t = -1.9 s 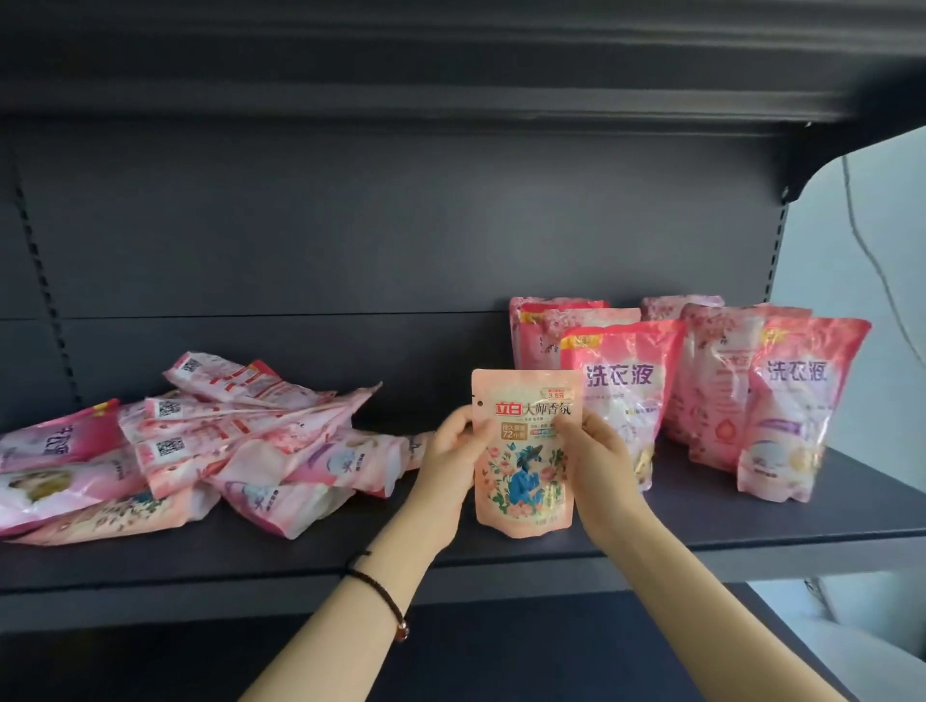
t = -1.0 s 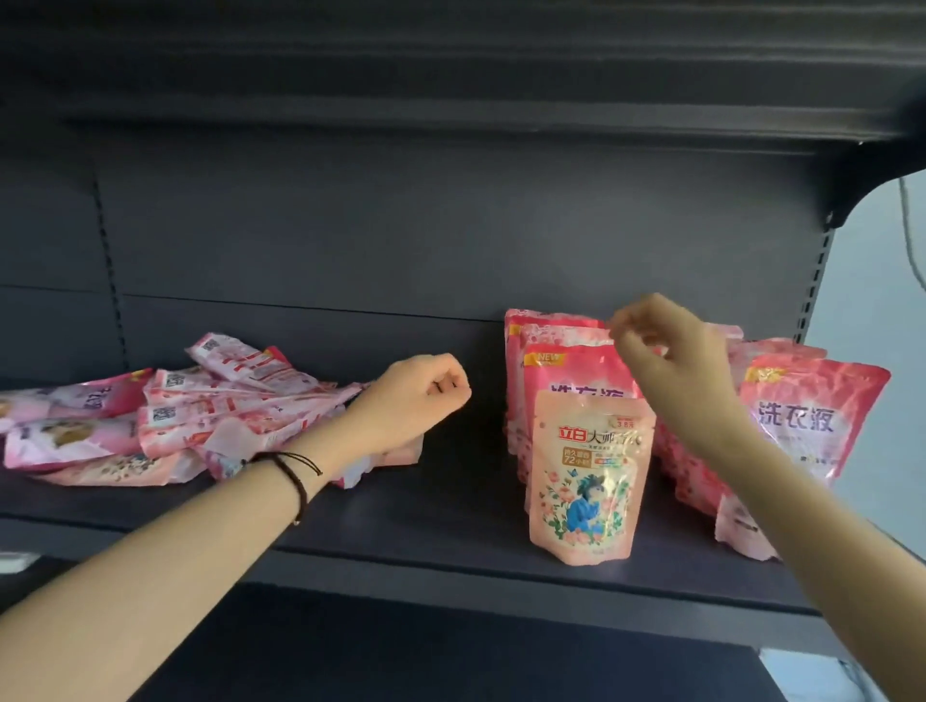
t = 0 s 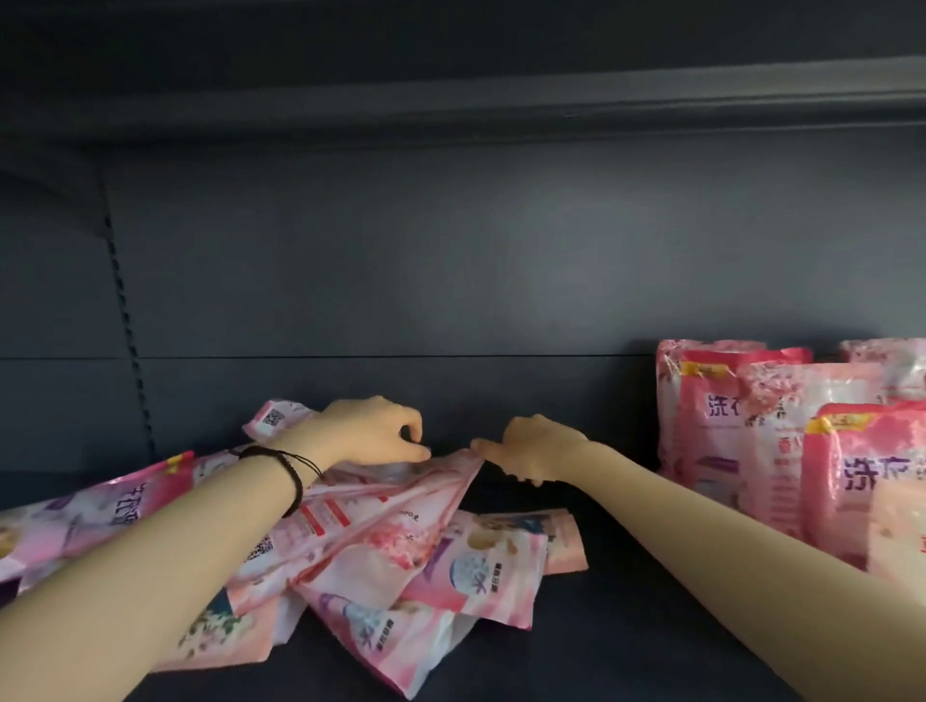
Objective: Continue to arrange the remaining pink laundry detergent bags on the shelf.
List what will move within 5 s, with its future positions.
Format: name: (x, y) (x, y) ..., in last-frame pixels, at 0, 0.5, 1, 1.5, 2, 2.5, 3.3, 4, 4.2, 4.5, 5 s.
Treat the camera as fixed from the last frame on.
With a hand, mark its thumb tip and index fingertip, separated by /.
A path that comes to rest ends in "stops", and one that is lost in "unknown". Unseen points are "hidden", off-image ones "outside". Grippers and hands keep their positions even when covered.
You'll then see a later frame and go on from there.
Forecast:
light pink floral detergent pouch: (398, 533) (438, 482) (531, 389) (547, 421) (547, 367) stops
small peach floral detergent pouch: (543, 538) (543, 538) (543, 538) (543, 538) (543, 538) (548, 557) (560, 449) (558, 483) stops
light pink floral detergent pouch: (275, 473) (275, 473) (275, 473) (275, 473) hidden hidden hidden hidden hidden (320, 495) (318, 459)
left hand: (432, 449)/(416, 442) (444, 408)/(427, 394) (504, 360)/(505, 357) (513, 392)/(501, 397) (507, 501)/(492, 485) (508, 544)/(484, 532) (522, 441)/(508, 414) (419, 484)/(417, 470) (373, 496)/(372, 477) (364, 482)/(359, 471) (357, 425)/(309, 430)
right hand: (467, 442)/(512, 473) (491, 393)/(478, 392) (578, 301)/(573, 319) (599, 348)/(607, 332) (503, 478)/(495, 472) (502, 533)/(505, 525) (577, 450)/(577, 430) (528, 427)/(520, 428) (470, 469)/(459, 461) (417, 482)/(411, 480) (361, 383)/(365, 386)

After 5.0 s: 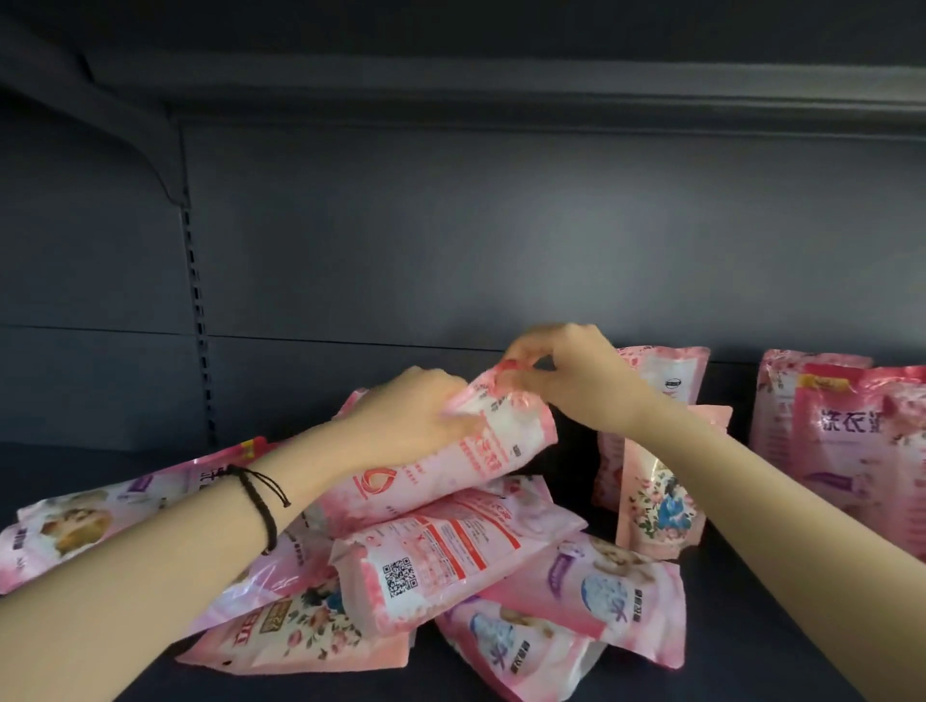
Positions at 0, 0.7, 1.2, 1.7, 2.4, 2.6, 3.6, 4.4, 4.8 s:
light pink floral detergent pouch: (441, 456) (472, 351) (665, 386) (743, 497) (766, 494) stops
light pink floral detergent pouch: (451, 550) (451, 550) (451, 550) (451, 550) (451, 550) (451, 550) (401, 495) (512, 379) (768, 453)
left hand: (483, 422)/(438, 425) (460, 287)/(468, 291) (629, 324)/(638, 328) (704, 435)/(695, 448) (537, 495)/(518, 475) (468, 511)/(449, 483) (445, 409)/(402, 446) (480, 295)/(492, 306) (750, 371)/(734, 382)
right hand: (492, 378)/(495, 382) (547, 323)/(525, 323) (727, 329)/(718, 300) (791, 439)/(794, 417) (662, 477)/(639, 450) (584, 522)/(576, 497) (486, 338)/(489, 349) (590, 315)/(567, 313) (870, 374)/(824, 370)

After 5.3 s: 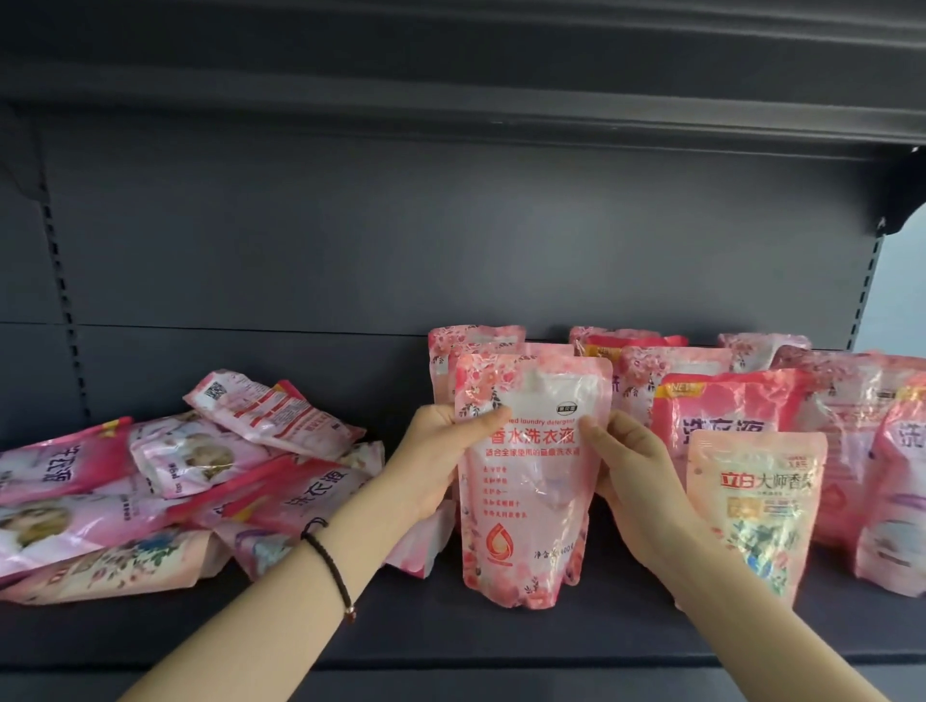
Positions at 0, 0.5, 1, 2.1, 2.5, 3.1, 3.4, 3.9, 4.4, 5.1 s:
light pink floral detergent pouch: (528, 478) (528, 479) (558, 458) stops
light pink floral detergent pouch: (275, 414) (275, 414) (275, 414) (230, 365) (246, 307) (349, 361) (344, 372) (326, 378) (328, 371) (302, 371)
left hand: (509, 415)/(513, 420) (437, 422)/(449, 419) (275, 430)/(287, 416) (281, 372)/(249, 375) (258, 282)/(258, 282) (358, 345)/(367, 345) (347, 361)/(352, 364) (327, 368)/(335, 372) (328, 379)/(316, 362) (276, 506)/(319, 461)
right hand: (584, 421)/(562, 417) (569, 379)/(565, 371) (411, 357)/(420, 364) (276, 341)/(289, 337) (316, 310)/(352, 307) (399, 359)/(401, 357) (394, 386)/(387, 379) (368, 397)/(367, 388) (355, 391)/(400, 351) (279, 497)/(303, 458)

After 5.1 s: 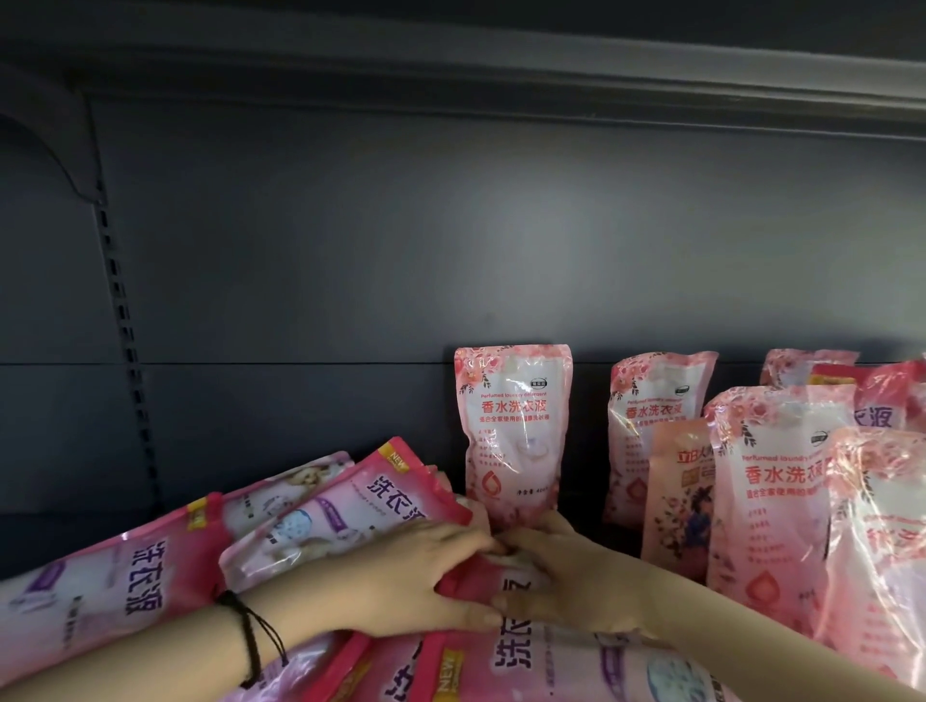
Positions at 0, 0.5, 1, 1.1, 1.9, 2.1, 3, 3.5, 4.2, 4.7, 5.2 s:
bright pink baby-print detergent pouch: (564, 659) (564, 659) (564, 659) (522, 671) (528, 569) (541, 554) (540, 465) (549, 467) (523, 404) stops
bright pink baby-print detergent pouch: (383, 673) (383, 673) (383, 673) (383, 673) (383, 673) (383, 673) (383, 673) (383, 673) (383, 673) outside outside
left hand: (502, 621)/(505, 539) (431, 661)/(438, 549) (399, 591)/(414, 551) (395, 593)/(409, 561) (439, 517)/(440, 513) (517, 452)/(515, 457) (529, 380)/(522, 371) (476, 471)/(472, 453) outside/(288, 685) outside/(305, 659) (339, 651)/(327, 589)
right hand: (484, 600)/(476, 532) (416, 623)/(414, 540) (472, 599)/(520, 600) (475, 628)/(530, 625) (548, 512)/(562, 531) (558, 503)/(545, 488) (566, 406)/(561, 414) (584, 421)/(609, 351) (440, 675)/(441, 600) outside/(381, 626) (426, 568)/(423, 569)

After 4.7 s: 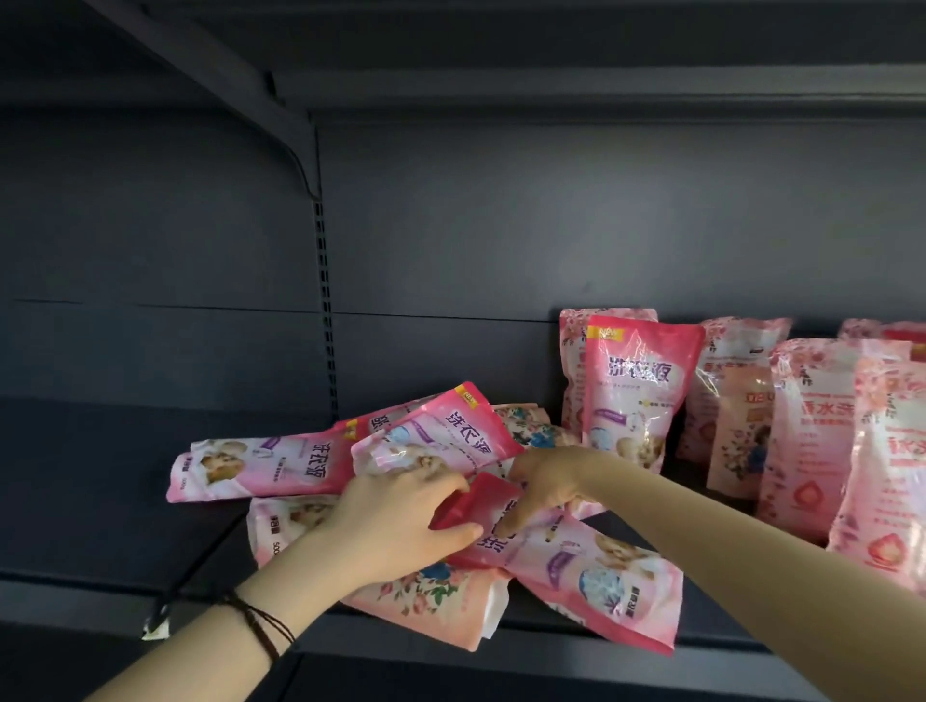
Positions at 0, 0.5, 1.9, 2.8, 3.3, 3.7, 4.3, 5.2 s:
bright pink baby-print detergent pouch: (564, 564) (584, 534) (652, 421) (656, 404) stops
bright pink baby-print detergent pouch: (434, 439) (434, 439) (434, 439) (434, 439) (435, 459) (440, 421) (440, 412) (612, 411)
left hand: (489, 527)/(478, 481) (501, 475)/(487, 447) (632, 402)/(629, 388) (428, 424)/(412, 402) (433, 404)/(425, 401) (440, 377)/(440, 385) (414, 357)/(421, 383) (575, 344)/(587, 375)
right hand: (496, 535)/(510, 488) (550, 441)/(551, 438) (678, 401)/(668, 398) (500, 414)/(493, 384) (465, 404)/(497, 423) (475, 331)/(473, 346) (463, 368)/(454, 377) (658, 353)/(632, 350)

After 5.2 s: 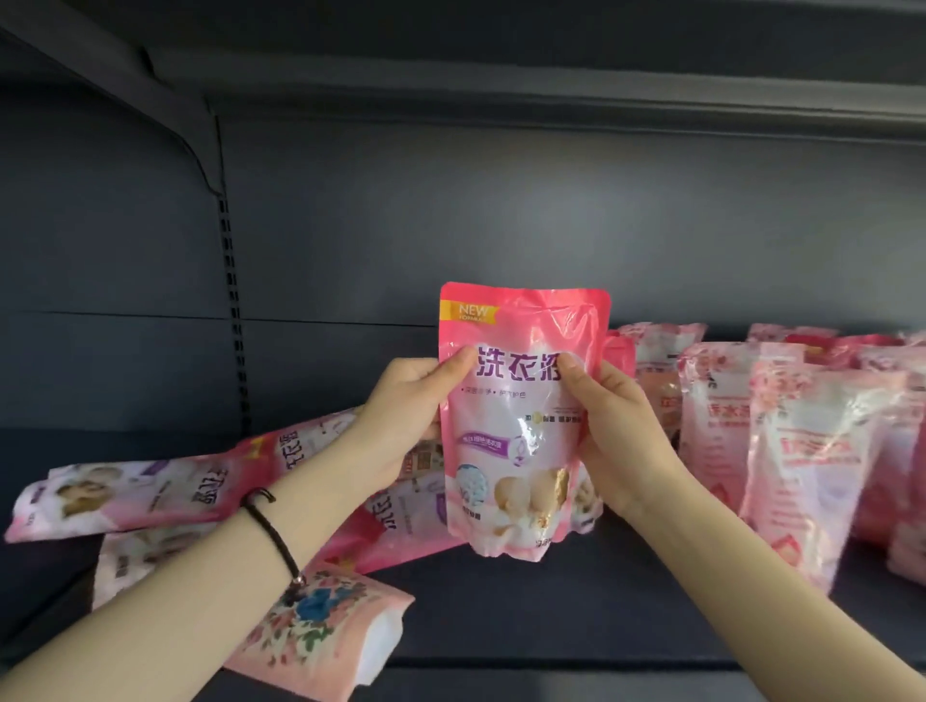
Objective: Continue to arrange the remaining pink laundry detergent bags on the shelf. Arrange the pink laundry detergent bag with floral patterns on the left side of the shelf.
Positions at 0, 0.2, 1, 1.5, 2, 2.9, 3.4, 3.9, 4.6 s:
bright pink baby-print detergent pouch: (518, 420) (574, 451) (628, 486) (613, 456) stops
small peach floral detergent pouch: (429, 437) (429, 437) (429, 437) (429, 437) (452, 453) (446, 427) (395, 364) (392, 336) (629, 534)
left hand: (475, 348)/(491, 382) (533, 384)/(546, 417) (483, 456)/(481, 454) (335, 437)/(344, 410) (396, 437)/(407, 412) (404, 405)/(407, 378) (369, 344)/(371, 336) (350, 287)/(358, 284) (594, 491)/(592, 462)
right hand: (560, 357)/(536, 354) (620, 391)/(593, 390) (665, 370)/(644, 365) (396, 407)/(386, 383) (424, 440)/(435, 423) (426, 407)/(442, 411) (397, 349)/(402, 344) (415, 300)/(413, 297) (655, 477)/(639, 457)

